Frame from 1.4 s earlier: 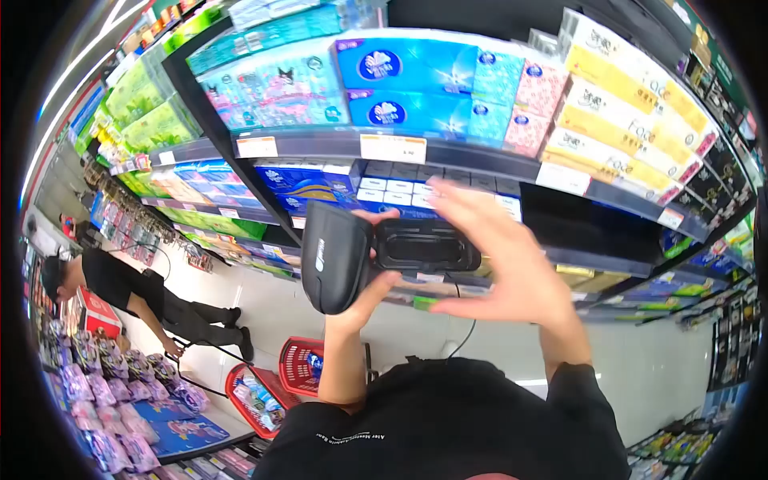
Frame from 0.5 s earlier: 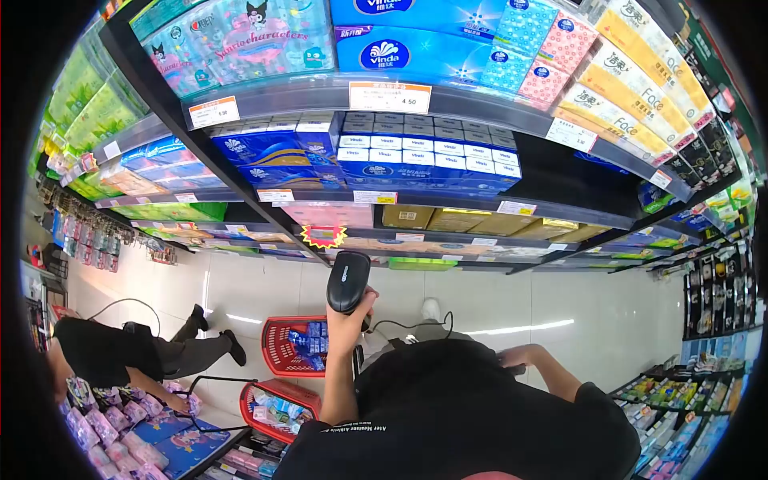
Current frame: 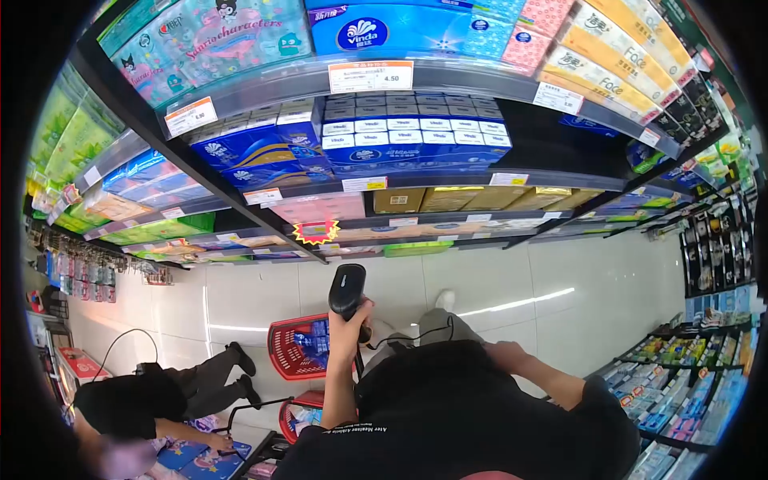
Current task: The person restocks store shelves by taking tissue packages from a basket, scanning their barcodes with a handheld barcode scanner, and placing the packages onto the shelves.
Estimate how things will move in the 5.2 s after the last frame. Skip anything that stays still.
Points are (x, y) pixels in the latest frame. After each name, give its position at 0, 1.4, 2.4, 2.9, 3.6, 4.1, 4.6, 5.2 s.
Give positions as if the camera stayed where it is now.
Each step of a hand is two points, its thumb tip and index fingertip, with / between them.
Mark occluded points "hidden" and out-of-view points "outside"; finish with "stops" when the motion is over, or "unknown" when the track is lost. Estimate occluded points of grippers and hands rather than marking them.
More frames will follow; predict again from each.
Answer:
black handheld barcode scanner: (347, 290) (425, 257) (435, 251) (461, 246) (364, 313) (466, 232) (518, 193) (498, 247)
red shopping basket with black handle: (305, 347) (305, 347) (305, 347) (305, 347) (316, 360) (333, 337) (328, 341) (328, 341)
left hand: (370, 306)/(366, 300) (445, 273)/(442, 261) (464, 277)/(441, 256) (412, 301)/(395, 288) (384, 341)/(374, 332) (402, 335)/(387, 327) (448, 147)/(455, 113) (414, 233)/(404, 226)
right hand: (486, 360)/(477, 348) (472, 330)/(465, 322) (468, 307)/(462, 284) (458, 279)/(454, 271) (399, 324)/(374, 310) (482, 251)/(461, 220) (519, 218)/(509, 200) (515, 269)/(489, 239)

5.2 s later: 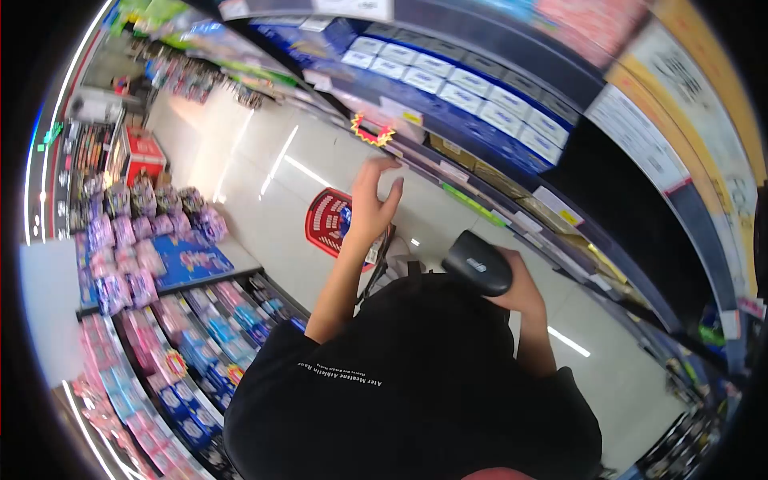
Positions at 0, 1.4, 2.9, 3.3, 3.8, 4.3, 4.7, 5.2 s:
black handheld barcode scanner: (478, 263) (361, 266) (455, 279) (474, 279) (492, 288) (488, 273) (488, 276) (474, 287)
long blue Vinda tissue pack: hidden (342, 229) (429, 285) (435, 271) (454, 257) (451, 246) (448, 247) (436, 253)
left hand: (403, 185)/(397, 171) (359, 225)/(344, 229) (440, 364)/(423, 301) (436, 364)/(417, 296) (303, 455)/(309, 441) (219, 470)/(235, 470) (223, 446)/(231, 445) (390, 272)/(381, 239)
right hand: (472, 298)/(479, 247) (357, 279)/(363, 260) (434, 316)/(440, 272) (442, 304)/(457, 268) (459, 308)/(463, 281) (456, 304)/(463, 275) (451, 308)/(460, 277) (427, 303)/(458, 264)

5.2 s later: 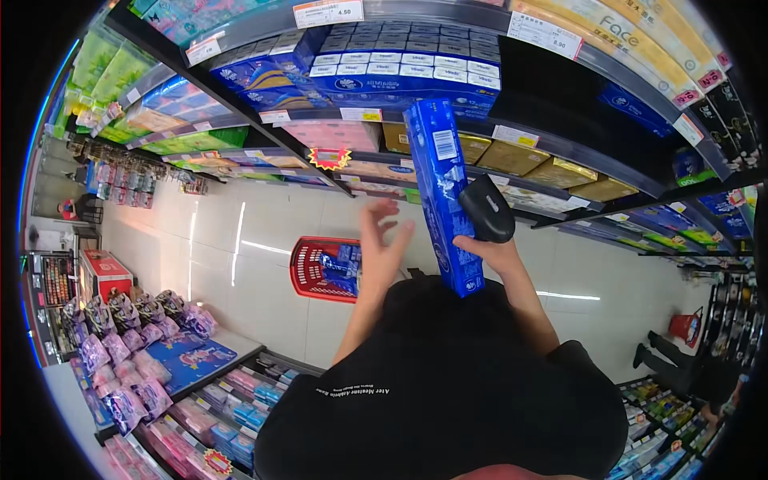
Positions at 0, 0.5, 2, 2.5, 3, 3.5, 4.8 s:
black handheld barcode scanner: (487, 209) (459, 210) (477, 194) (551, 225) (640, 230) (635, 209) (494, 218)
long blue Vinda tissue pack: (444, 197) (370, 204) (382, 229) (436, 189) (568, 192) (615, 118) (638, 119)
left hand: (415, 226)/(394, 202) (387, 225)/(366, 192) (370, 253)/(375, 208) (357, 185)/(330, 153) (509, 201)/(514, 155) (582, 116)/(582, 88) (425, 244)/(425, 240)
right hand: (457, 242)/(465, 200) (449, 239)/(454, 210) (447, 222)/(459, 200) (528, 225)/(528, 222) (622, 220)/(625, 214) (622, 214)/(626, 197) (495, 244)/(491, 241)

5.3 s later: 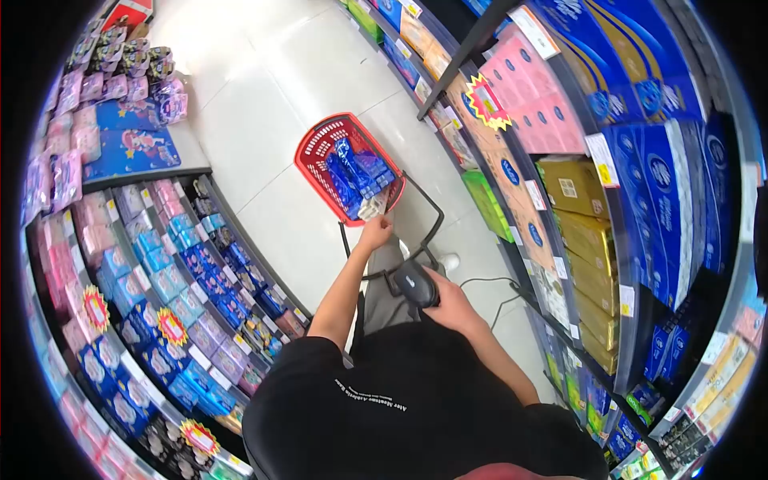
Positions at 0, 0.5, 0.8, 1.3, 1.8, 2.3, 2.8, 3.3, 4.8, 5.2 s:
black handheld barcode scanner: (414, 283) (410, 267) (415, 266) (435, 293) (470, 342) (570, 393) (576, 406) (561, 421) (600, 429) (600, 420)
long blue Vinda tissue pack: hidden (347, 173) (347, 172) (355, 208) (405, 260) (548, 375) (562, 379) (568, 352) (603, 389) (649, 374)
left hand: (390, 228)/(387, 223) (377, 184)/(358, 177) (376, 181)/(351, 182) (349, 212)/(354, 215) (379, 285)/(392, 271) (474, 424)/(518, 382) (532, 408)/(558, 369) (538, 384)/(567, 340) (602, 385)/(625, 359) (649, 368)/(664, 350)
right hand: (425, 306)/(425, 269) (407, 285)/(416, 261) (406, 282)/(416, 268) (432, 316)/(439, 301) (470, 356)/(474, 348) (541, 404)/(556, 389) (558, 412)/(570, 403) (548, 431)/(567, 424) (601, 423)/(600, 421) (596, 419)/(598, 415)

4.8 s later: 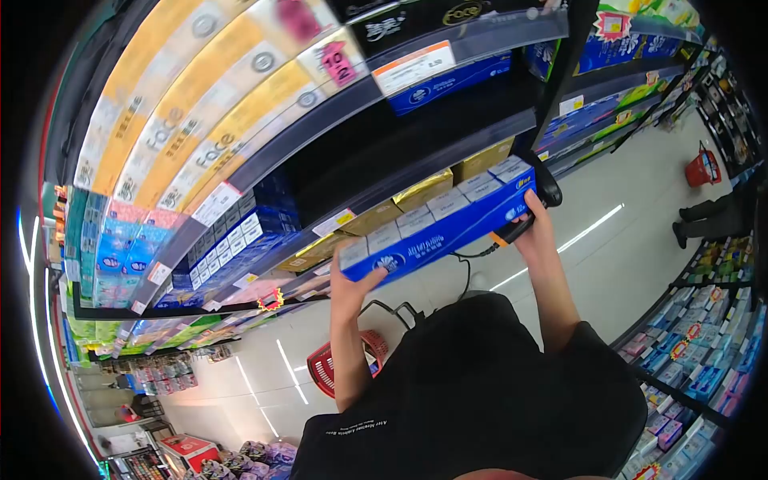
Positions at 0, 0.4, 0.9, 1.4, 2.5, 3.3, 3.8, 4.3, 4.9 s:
black handheld barcode scanner: (544, 182) (534, 180) (537, 195) (491, 212) (370, 359) (383, 350) (356, 353) (430, 296) (483, 304)
long blue Vinda tissue pack: (438, 224) (427, 122) (458, 91) (453, 86) stops
long blue Vinda tissue pack: hidden hidden hidden hidden hidden (342, 358) (328, 373) (356, 364) (394, 357)
left hand: (382, 269)/(355, 236) (390, 155)/(362, 138) (421, 114)/(384, 101) (426, 232)/(414, 216) (342, 352)/(339, 353) (347, 355)/(339, 357) (335, 387)/(331, 389) (340, 418)/(328, 391) (386, 381)/(378, 356)
right hand: (524, 191)/(522, 192) (522, 199)/(520, 191) (524, 215)/(524, 209) (483, 238)/(481, 231) (373, 374)/(375, 372) (380, 366)/(389, 357) (361, 373)/(363, 366) (428, 329)/(429, 322) (463, 341)/(456, 304)

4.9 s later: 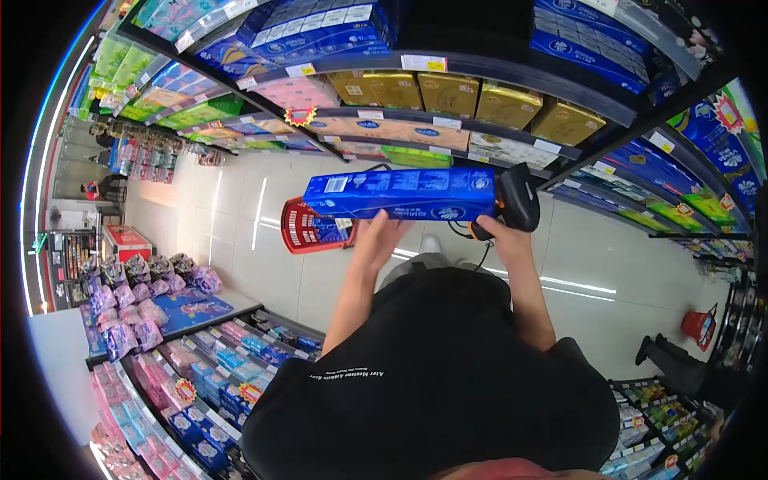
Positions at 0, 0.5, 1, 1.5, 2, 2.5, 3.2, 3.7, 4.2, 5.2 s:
black handheld barcode scanner: (518, 198) (486, 197) (462, 181) (465, 196) (533, 152) (601, 155) (629, 133) (604, 145) (516, 145) (395, 228)
long blue Vinda tissue pack: (402, 194) (391, 157) (402, 164) (411, 180) (452, 177) (510, 172) (562, 66) (583, 77) (583, 77) hidden
left hand: (379, 210)/(386, 186) (380, 175)/(385, 150) (374, 157)/(385, 151) (381, 163)/(396, 167) (444, 172)/(451, 151) (446, 185)/(453, 165) (534, 55)/(518, 25) (549, 66)/(533, 32) (482, 204)/(481, 198) (341, 209)/(331, 211)
right hand: (478, 219)/(494, 182) (460, 218)/(461, 188) (462, 203)/(464, 176) (464, 216)/(468, 190) (512, 164)/(518, 163) (585, 156)/(580, 153) (614, 145)/(611, 122) (594, 161)/(588, 144) (509, 165)/(502, 157) (386, 242)/(395, 236)

